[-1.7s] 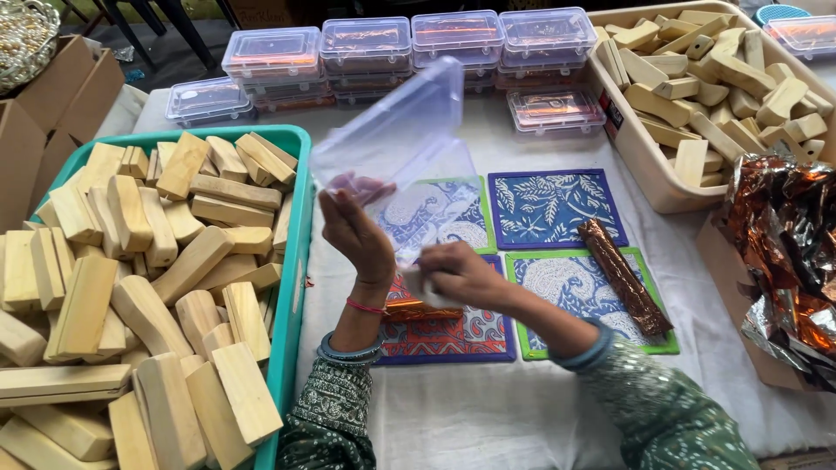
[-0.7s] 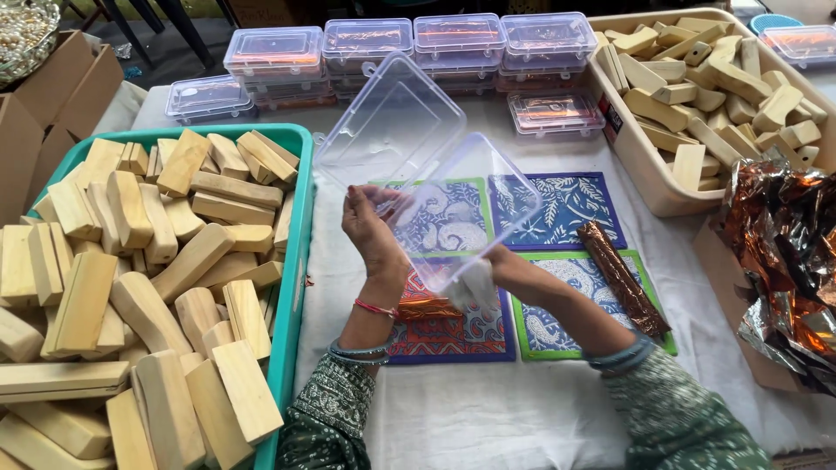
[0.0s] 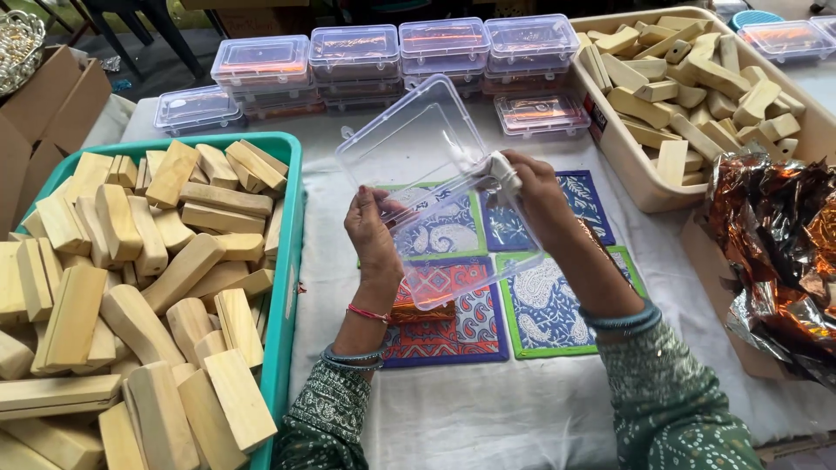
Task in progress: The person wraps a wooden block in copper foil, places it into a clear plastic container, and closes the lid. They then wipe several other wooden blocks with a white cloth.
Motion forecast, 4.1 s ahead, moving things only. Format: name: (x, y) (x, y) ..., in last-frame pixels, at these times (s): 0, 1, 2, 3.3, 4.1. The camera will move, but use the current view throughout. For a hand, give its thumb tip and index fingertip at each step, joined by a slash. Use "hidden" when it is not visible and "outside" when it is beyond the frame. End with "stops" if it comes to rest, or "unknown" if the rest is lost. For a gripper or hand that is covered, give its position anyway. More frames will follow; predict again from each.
clear plastic container with hinged lid: (438, 189) (407, 166) (454, 175) (479, 197) (477, 196)
white cloth: (494, 174) (446, 287) (575, 314) stops
left hand: (361, 188)/(384, 195) (351, 198)/(358, 194) (405, 187)/(405, 187) (455, 246)/(437, 210) (455, 244)/(439, 209)
right hand: (510, 169)/(485, 165) (457, 299)/(445, 279) (545, 210)/(554, 180) (553, 209)/(558, 219) (608, 255)/(629, 256)

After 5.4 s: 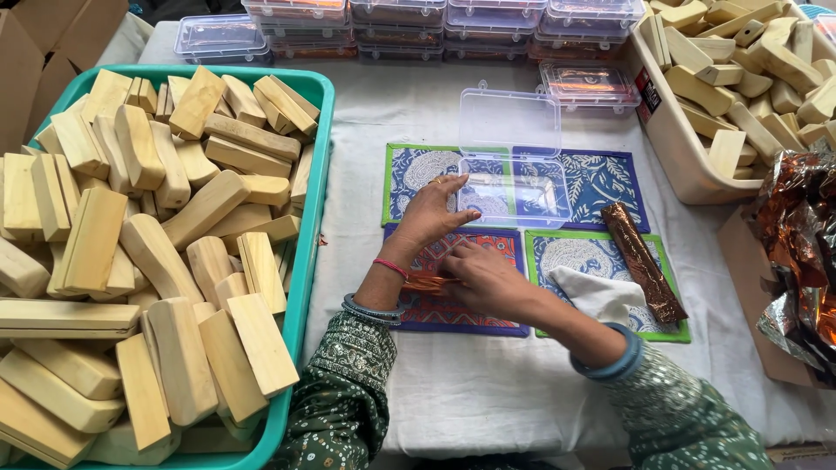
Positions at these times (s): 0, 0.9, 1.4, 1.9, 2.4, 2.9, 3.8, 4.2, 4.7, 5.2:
bright copper foil-wrapped block: (431, 283) (501, 180) (498, 178) (511, 179) (504, 174) (502, 177) (498, 181) (497, 177) stops
left hand: (482, 219)/(466, 177) (481, 220)/(466, 178) (480, 213)/(470, 175) (482, 212)/(470, 176) (482, 212)/(472, 172) (482, 212)/(472, 177) (481, 195)/(482, 161) (484, 188)/(479, 154) (474, 191)/(469, 153) (467, 194)/(468, 150)
right hand: (447, 292)/(444, 275) (515, 189)/(514, 175) (511, 186)/(508, 168) (553, 173)/(547, 161) (525, 182)/(524, 167) (526, 189)/(524, 170) (527, 191)/(526, 177) (525, 187)/(522, 167) (532, 191)/(535, 172) (533, 178)/(537, 159)

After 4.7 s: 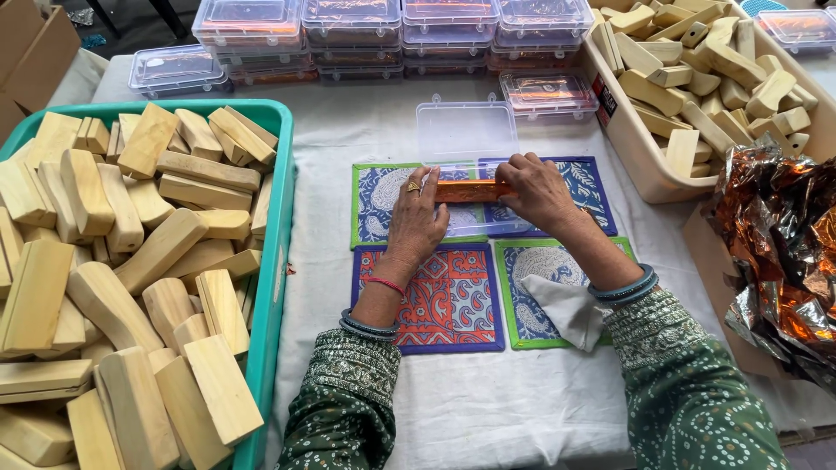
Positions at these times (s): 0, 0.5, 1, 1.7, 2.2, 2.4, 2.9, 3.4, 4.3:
dark copper foil-wrapped block: (592, 219) (592, 219) (592, 219) (592, 219) (605, 264) (602, 263) (616, 259) (543, 219) (468, 206)
left hand: (443, 207)/(435, 169) (436, 211)/(433, 167) (443, 198)/(432, 166) (441, 198)/(431, 168) (441, 199)/(431, 169) (440, 198)/(430, 169) (440, 199)/(430, 169) (435, 200)/(427, 169) (424, 213)/(431, 168)
right hand: (501, 202)/(502, 183) (501, 189)/(502, 170) (616, 235)/(625, 230) (601, 259)/(610, 255) (597, 267)/(618, 264) (594, 271)/(616, 265) (608, 262)/(619, 241) (552, 212)/(536, 194) (479, 216)/(470, 200)

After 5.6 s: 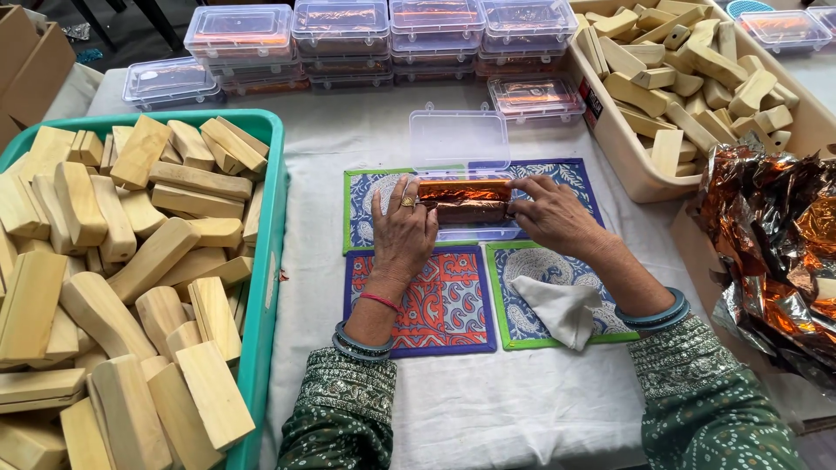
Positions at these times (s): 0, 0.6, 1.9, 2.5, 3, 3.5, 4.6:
clear plastic container with hinged lid: (462, 188) (462, 188) (462, 179) (472, 195) (473, 202) stops
left hand: (432, 212)/(423, 221) (432, 215)/(429, 209) (453, 230)/(413, 188) (420, 195)/(417, 174) (417, 199)/(427, 199) (452, 248)/(434, 202) (449, 247)/(431, 206)
right hand: (518, 214)/(513, 210) (510, 214)/(512, 206) (514, 138)/(509, 132) (510, 182)/(507, 170) (519, 180)/(519, 166) (507, 193)/(512, 171) (507, 195)/(511, 172)

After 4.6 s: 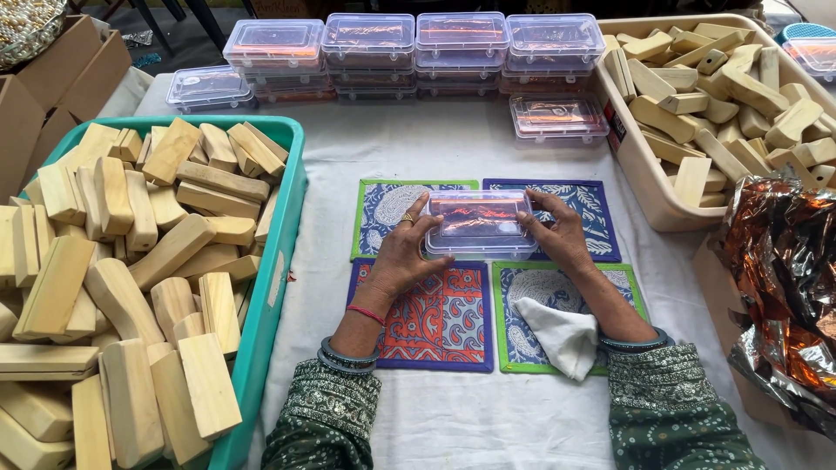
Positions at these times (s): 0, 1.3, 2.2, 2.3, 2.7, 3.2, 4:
clear plastic container with hinged lid: (479, 222) (450, 195) (463, 117) stops
white cloth: (563, 334) (563, 334) (563, 334) (563, 334) (563, 334) (563, 334) (553, 320)
bright copper foil-wrapped block: (475, 210) (450, 179) (464, 106) (466, 106) (469, 108) (461, 108) (461, 108)
dark copper foil-wrapped block: (478, 228) (452, 199) (465, 120) (467, 121) (469, 121) (461, 120) (461, 120)
left hand: (457, 264)/(442, 222) (412, 196)/(406, 190) (464, 147)/(426, 109) (460, 148)/(432, 114) (456, 140)/(433, 111) (458, 169)/(447, 145) (454, 245)/(454, 232)
right hand: (520, 216)/(526, 193) (535, 197)/(530, 187) (508, 217)/(513, 197) (507, 218)/(512, 197) (505, 223)/(508, 202) (502, 222)/(504, 204) (527, 334)/(514, 294)

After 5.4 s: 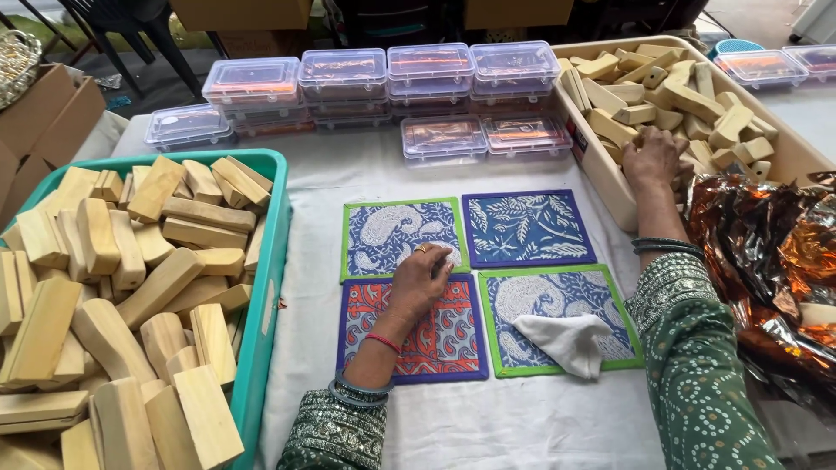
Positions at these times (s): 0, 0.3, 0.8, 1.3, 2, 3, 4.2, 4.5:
white cloth: (566, 339) (566, 339) (566, 339) (554, 326) (465, 253) (511, 259) (462, 276) (494, 263)
pale rounded wooden block: (644, 136) (656, 141) (444, 239) (438, 254) (463, 265) (486, 270) (472, 274) (476, 289)
left hand: (450, 265)/(450, 254) (449, 261)/(448, 252) (423, 234)/(446, 225) (401, 237)/(445, 243) (427, 244)/(470, 246) (504, 289)/(491, 255) (439, 256)/(483, 259) (472, 267)/(495, 264)
right hand: (623, 146)/(640, 135) (632, 143)/(641, 146) (486, 269)/(481, 266) (558, 334)/(538, 314) (473, 272)/(462, 252) (516, 245)/(508, 233) (476, 293)/(462, 276) (497, 264)/(486, 243)

